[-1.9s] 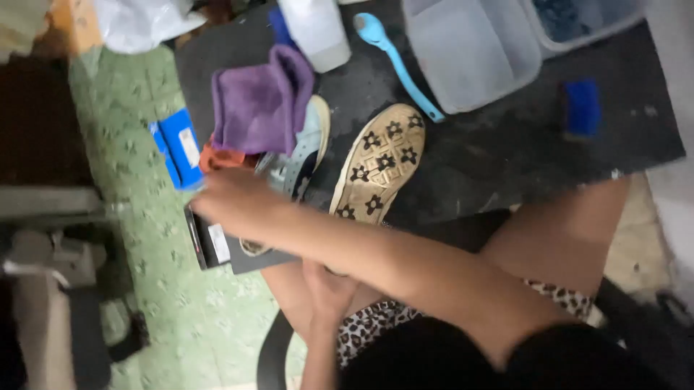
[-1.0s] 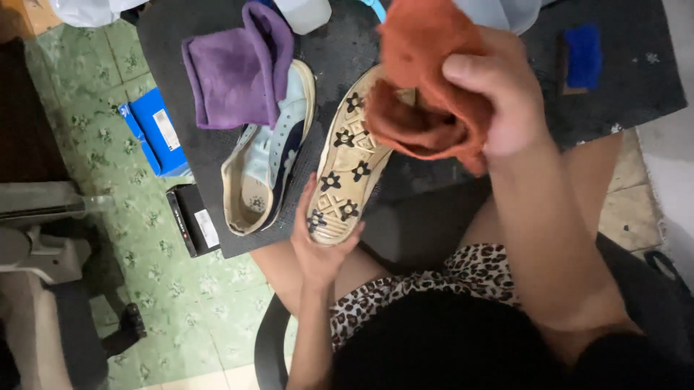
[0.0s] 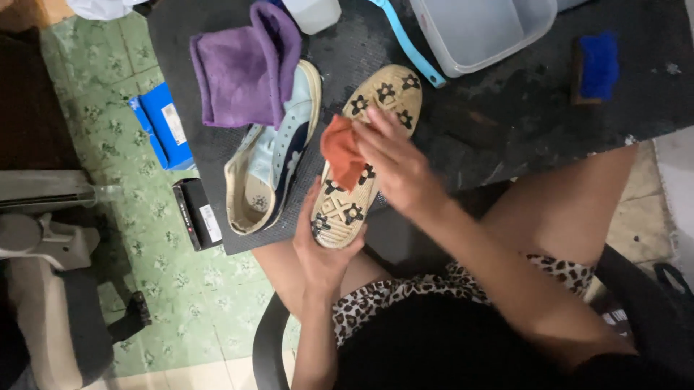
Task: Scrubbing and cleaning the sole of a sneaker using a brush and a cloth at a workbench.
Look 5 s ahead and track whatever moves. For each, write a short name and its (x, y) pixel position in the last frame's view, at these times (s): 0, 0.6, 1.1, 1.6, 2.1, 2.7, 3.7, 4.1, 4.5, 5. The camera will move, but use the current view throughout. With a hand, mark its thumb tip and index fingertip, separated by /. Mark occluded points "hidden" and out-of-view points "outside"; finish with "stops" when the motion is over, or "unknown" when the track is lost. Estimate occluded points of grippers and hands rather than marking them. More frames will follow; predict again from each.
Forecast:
sneaker with beige flower-patterned sole: (363, 163) (362, 151) (352, 141) (364, 148) (342, 162) (334, 156) (363, 158) (351, 167) (352, 170) (357, 166)
orange cloth: (343, 152) (434, 209) (388, 165) (188, 166) (204, 136) (207, 124) stops
dark wooden scrub brush: (472, 126) (472, 126) (472, 126) hidden hidden hidden (489, 131) (485, 137) (454, 119) (385, 77)
left hand: (369, 225)/(315, 187) (362, 221)/(312, 179) (379, 225)/(321, 176) (360, 232)/(328, 247) (348, 223)/(304, 176) (343, 220)/(301, 174) (364, 227)/(315, 183) (349, 239)/(302, 189) (349, 241)/(301, 203) (355, 232)/(311, 192)
right hand: (366, 151)/(353, 139) (486, 197)/(475, 188) (366, 209)/(365, 198) (151, 115)/(158, 147) (171, 90)/(222, 121) (198, 5)/outside (473, 137)/(505, 97) (520, 134)/(474, 103) (435, 165)/(456, 99) (355, 114)/(368, 49)

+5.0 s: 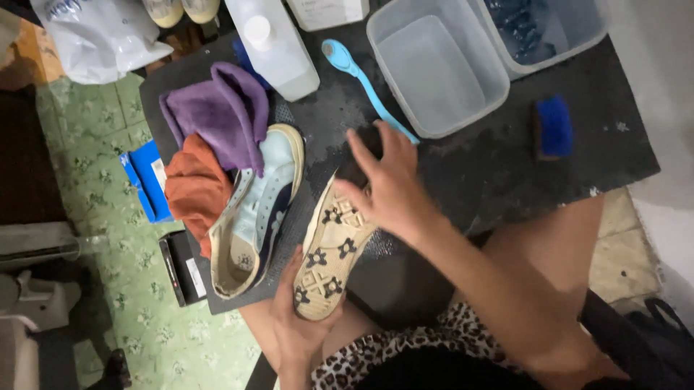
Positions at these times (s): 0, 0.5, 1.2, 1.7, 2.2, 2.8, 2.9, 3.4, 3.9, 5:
sneaker with beige flower-patterned sole: (340, 230) (330, 236) (339, 228) (340, 230) (337, 235) (350, 223) (343, 224) (355, 235) (362, 224) (342, 246)
dark wooden scrub brush: (360, 157) (336, 174) (386, 164) (382, 173) (378, 227) (333, 304) (345, 291) (325, 318) (320, 298) (405, 234)
left hand: (342, 295)/(296, 258) (339, 289)/(294, 259) (341, 294)/(297, 258) (343, 294)/(295, 256) (350, 303)/(274, 288) (366, 301)/(311, 265) (363, 302)/(311, 269) (358, 308)/(309, 270) (334, 307)/(300, 270) (343, 312)/(291, 274)
right hand: (336, 182)/(345, 126) (321, 205)/(323, 164) (380, 175)/(381, 135) (370, 190)/(374, 150) (370, 241)/(367, 185) (330, 324)/(296, 293) (342, 303)/(309, 279) (309, 345)/(282, 327) (300, 307)/(283, 290) (391, 211)/(389, 186)

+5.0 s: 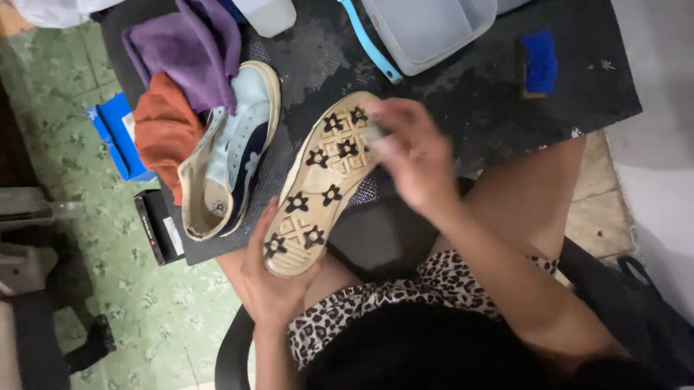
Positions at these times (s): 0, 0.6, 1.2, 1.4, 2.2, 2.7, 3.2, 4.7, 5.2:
sneaker with beige flower-patterned sole: (323, 182) (318, 171) (318, 167) (325, 171) (334, 168) (316, 169) (333, 178) (323, 171) (329, 171)
dark wooden scrub brush: (385, 139) (351, 213) (307, 219) (333, 241) (322, 213) (343, 238) (319, 228) (346, 205) (359, 181)
left hand: (323, 250)/(269, 207) (318, 241)/(263, 199) (313, 227)/(274, 186) (328, 243)/(282, 186) (311, 227)/(288, 185) (313, 234)/(269, 179) (314, 243)/(291, 193) (342, 251)/(285, 184) (338, 234)/(281, 183)
right hand: (375, 141)/(373, 111) (362, 233)/(349, 189) (303, 240)/(287, 212) (327, 267)/(313, 237) (313, 239)/(300, 208) (335, 265)/(320, 237) (315, 255)/(298, 227) (333, 255)/(328, 181) (335, 210)/(345, 155)

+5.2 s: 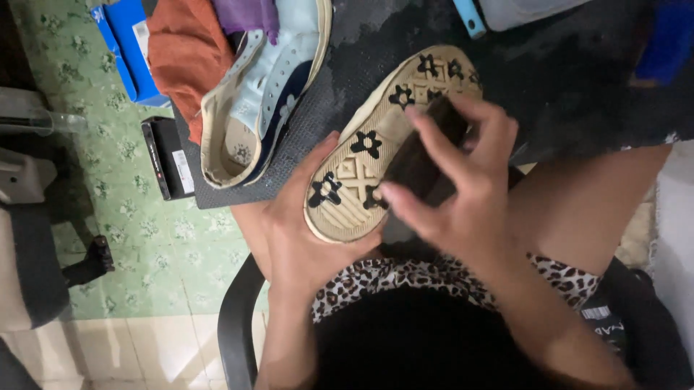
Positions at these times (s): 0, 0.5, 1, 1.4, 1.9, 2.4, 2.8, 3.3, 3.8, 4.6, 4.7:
sneaker with beige flower-patterned sole: (385, 135) (383, 136) (387, 138) (388, 138) (395, 146) (376, 153) (378, 146) (402, 140) (402, 151) (395, 152) (406, 152)
dark wooden scrub brush: (423, 154) (434, 146) (435, 139) (400, 186) (361, 204) (442, 84) (436, 73) (339, 202) (355, 233) (410, 169) (353, 245)
left hand: (382, 213)/(325, 142) (385, 210)/(329, 141) (382, 235)/(329, 140) (389, 240)/(334, 155) (353, 232)/(317, 170) (359, 232)/(313, 169) (371, 232)/(315, 163) (367, 239)/(323, 169) (336, 204)/(337, 157) (373, 221)/(337, 172) (346, 216)/(342, 172)
right hand: (384, 184)/(413, 118) (392, 171)/(419, 108) (395, 165)/(421, 101) (365, 213)/(383, 145) (318, 251)/(332, 183) (393, 104)/(438, 38) (394, 88)/(427, 28) (293, 259)/(301, 180) (315, 286)/(313, 212) (360, 198)/(392, 134) (305, 298)/(318, 216)

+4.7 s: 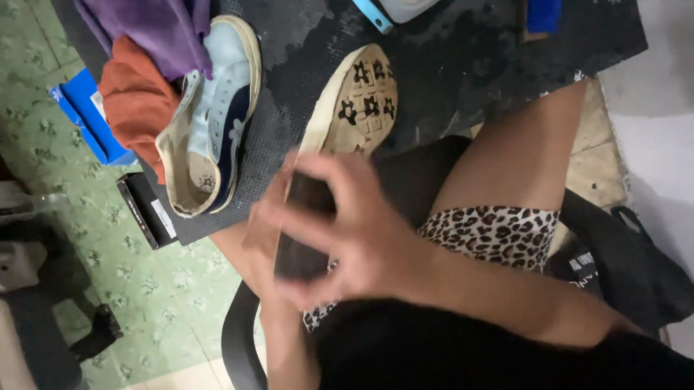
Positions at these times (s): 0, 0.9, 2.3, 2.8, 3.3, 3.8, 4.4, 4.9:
sneaker with beige flower-patterned sole: (342, 141) (315, 143) (299, 149) (325, 126) (310, 142) (326, 138) (320, 146) (314, 161)
dark wooden scrub brush: (306, 227) (386, 104) (324, 175) (292, 204) (342, 172) (305, 205) (311, 230) (340, 115)
left hand: (304, 209)/(290, 171) (340, 228)/(263, 171) (337, 228)/(276, 176) (290, 201)/(267, 168) (331, 216)/(269, 170) (292, 206)/(279, 170) (283, 210)/(277, 172) (347, 232)/(277, 183)
right hand: (277, 286)/(262, 205) (393, 104)/(378, 73) (301, 189)/(286, 156) (264, 212)/(258, 184) (322, 194)/(309, 161) (271, 264)/(264, 217) (291, 294)/(268, 257) (303, 146)/(303, 107)

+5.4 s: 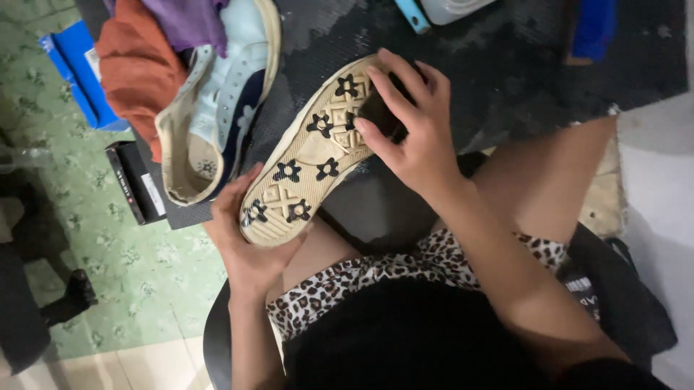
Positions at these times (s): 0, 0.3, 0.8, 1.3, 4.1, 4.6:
orange cloth: (139, 67) (139, 67) (139, 67) (139, 67) (198, 26) (157, 45)
dark wooden scrub brush: (390, 106) (398, 104) (381, 120) (381, 128) hidden hidden
left hand: (308, 226)/(246, 182) (320, 221)/(245, 167) (315, 209)/(274, 163) (317, 208)/(272, 163) unknown
right hand: (359, 117)/(367, 77) (372, 130)/(368, 81) (345, 144)/(354, 104) (353, 155)/(351, 108) outside (343, 89)/(316, 62)

